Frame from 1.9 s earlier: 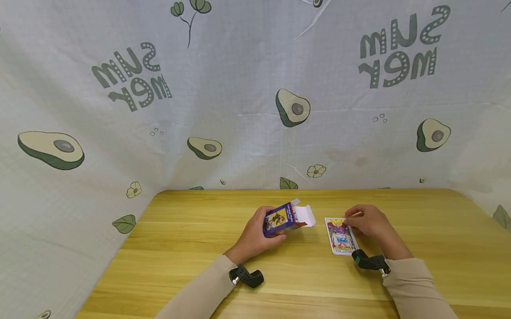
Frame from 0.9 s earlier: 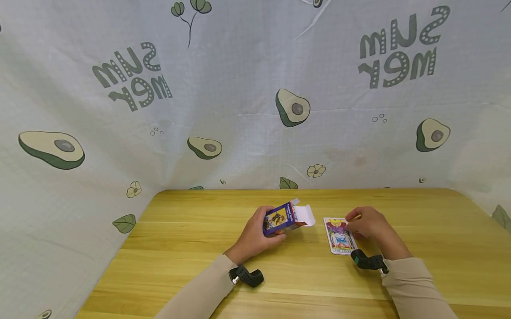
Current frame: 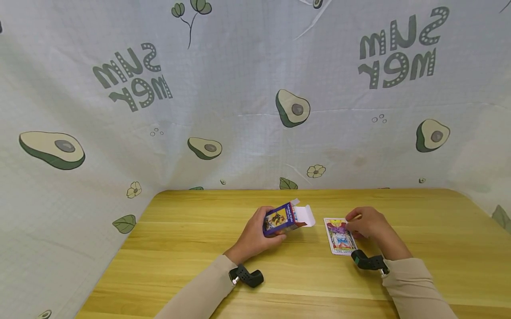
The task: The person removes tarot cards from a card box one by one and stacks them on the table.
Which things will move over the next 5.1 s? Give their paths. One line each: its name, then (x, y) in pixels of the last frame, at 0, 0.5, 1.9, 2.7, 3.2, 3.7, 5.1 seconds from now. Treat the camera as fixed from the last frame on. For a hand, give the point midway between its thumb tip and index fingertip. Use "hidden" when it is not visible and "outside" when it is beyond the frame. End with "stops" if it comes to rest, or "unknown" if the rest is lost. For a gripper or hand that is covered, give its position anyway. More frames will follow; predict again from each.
right hand: (358, 225) (354, 214) (328, 202) (315, 208) (309, 214) (308, 217) (312, 218)

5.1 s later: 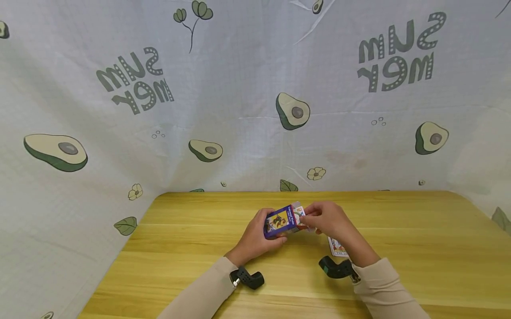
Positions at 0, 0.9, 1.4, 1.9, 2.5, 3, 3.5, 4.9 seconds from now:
tarot card with green wreath: (299, 214) (301, 215) (302, 215) (304, 215) (307, 214) (310, 212) (315, 211) (336, 205)
right hand: (312, 220) (318, 217) (322, 215) (327, 213) (332, 211) (336, 209) (343, 207) (363, 200)

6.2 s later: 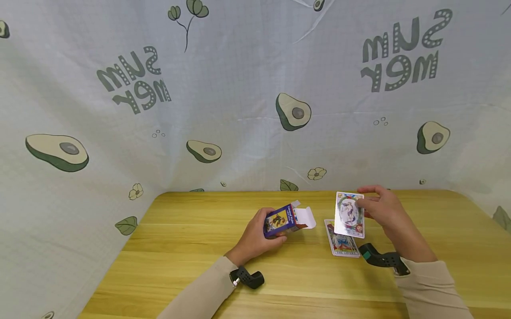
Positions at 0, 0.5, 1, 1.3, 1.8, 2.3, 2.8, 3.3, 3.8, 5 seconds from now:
tarot card with green wreath: (349, 214) (348, 215) (347, 220) (346, 226) (343, 230) (343, 232) (342, 233) (341, 234) (341, 236) (340, 239)
right hand: (368, 196) (364, 199) (362, 207) (360, 211) (358, 215) (357, 217) (357, 219) (357, 221) (356, 222) (355, 226)

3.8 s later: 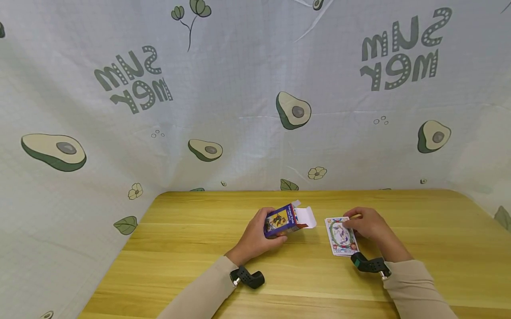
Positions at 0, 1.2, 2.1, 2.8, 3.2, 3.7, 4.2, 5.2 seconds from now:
tarot card with green wreath: (341, 236) (336, 246) stops
right hand: (356, 222) (355, 226) (355, 222) (345, 211) (333, 212) (319, 211) (319, 209) (310, 216)

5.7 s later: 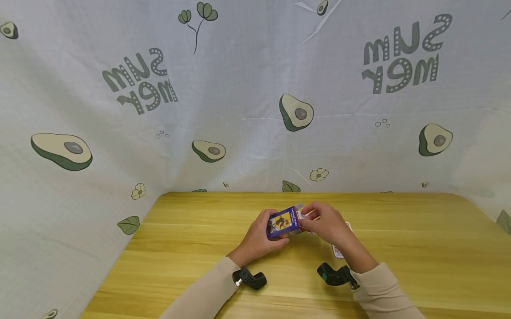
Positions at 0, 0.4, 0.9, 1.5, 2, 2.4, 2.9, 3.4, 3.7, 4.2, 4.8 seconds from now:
tarot card with orange wheel: hidden hidden hidden (301, 215) (304, 217) (305, 217) (306, 217) (307, 219) (308, 217) (312, 215) (317, 213)
right hand: (311, 219) (311, 220) (312, 220) (314, 221) (320, 218) (322, 217) (327, 215) (332, 214) (336, 212) (340, 211) (347, 208)

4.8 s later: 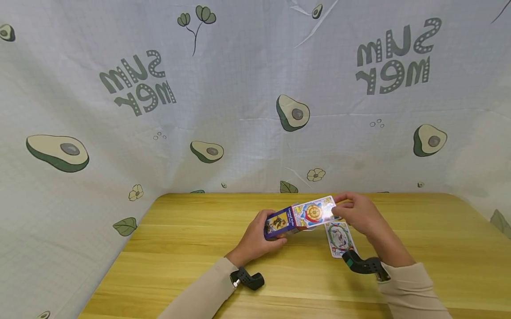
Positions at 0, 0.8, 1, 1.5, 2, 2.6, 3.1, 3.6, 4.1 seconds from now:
tarot card with orange wheel: (314, 213) (322, 211) (326, 210) (336, 210) (343, 216) (344, 218) (344, 220) (341, 226) (340, 231)
right hand: (344, 207) (353, 205) (355, 205) (365, 204) (366, 204) (362, 201) (359, 203) (354, 210) (355, 215)

